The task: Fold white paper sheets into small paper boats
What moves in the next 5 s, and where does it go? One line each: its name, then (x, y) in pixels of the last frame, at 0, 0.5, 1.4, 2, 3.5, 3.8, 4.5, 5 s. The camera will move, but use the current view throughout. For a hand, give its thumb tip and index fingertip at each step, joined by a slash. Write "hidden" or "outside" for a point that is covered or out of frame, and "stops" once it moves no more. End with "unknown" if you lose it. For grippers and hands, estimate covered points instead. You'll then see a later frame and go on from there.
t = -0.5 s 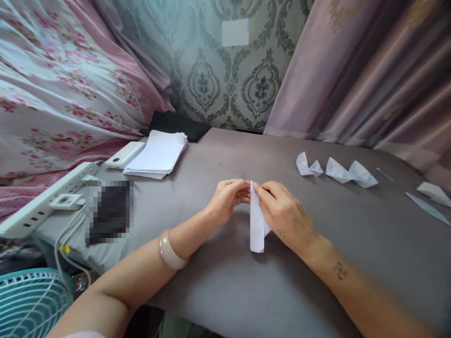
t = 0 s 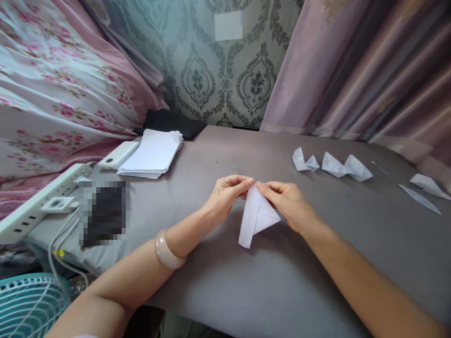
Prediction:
partly folded white paper: (256, 214) (259, 216) (267, 210) (269, 187) (264, 190) (262, 191) (258, 190) (255, 190)
left hand: (257, 181)/(254, 187) (259, 185)/(257, 188) (251, 190)/(259, 181) (264, 193)/(265, 190) (260, 182)/(259, 177) (259, 180)/(259, 178) (252, 173)/(254, 174) (253, 171)/(256, 172)
right hand: (257, 182)/(252, 191) (256, 187)/(255, 193) (258, 189)/(260, 192) (260, 194)/(259, 196) (262, 180)/(261, 181) (259, 182)/(258, 186) (263, 185)/(257, 174) (262, 182)/(253, 172)

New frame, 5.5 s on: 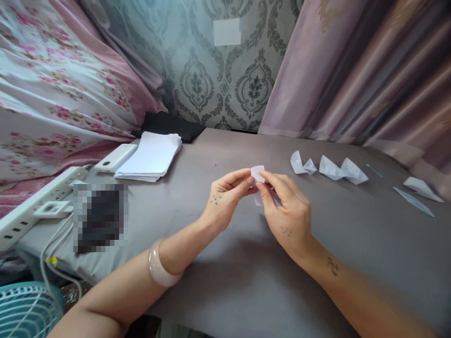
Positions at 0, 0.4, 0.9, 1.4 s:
partly folded white paper: (259, 184) (259, 186) (259, 192) (260, 195)
left hand: (257, 179)/(257, 171) (257, 180)/(258, 172) (261, 183)/(259, 176) (261, 186)/(262, 179)
right hand: (264, 185)/(255, 174) (263, 184)/(254, 176) (261, 183)/(262, 180) (261, 181)/(258, 183)

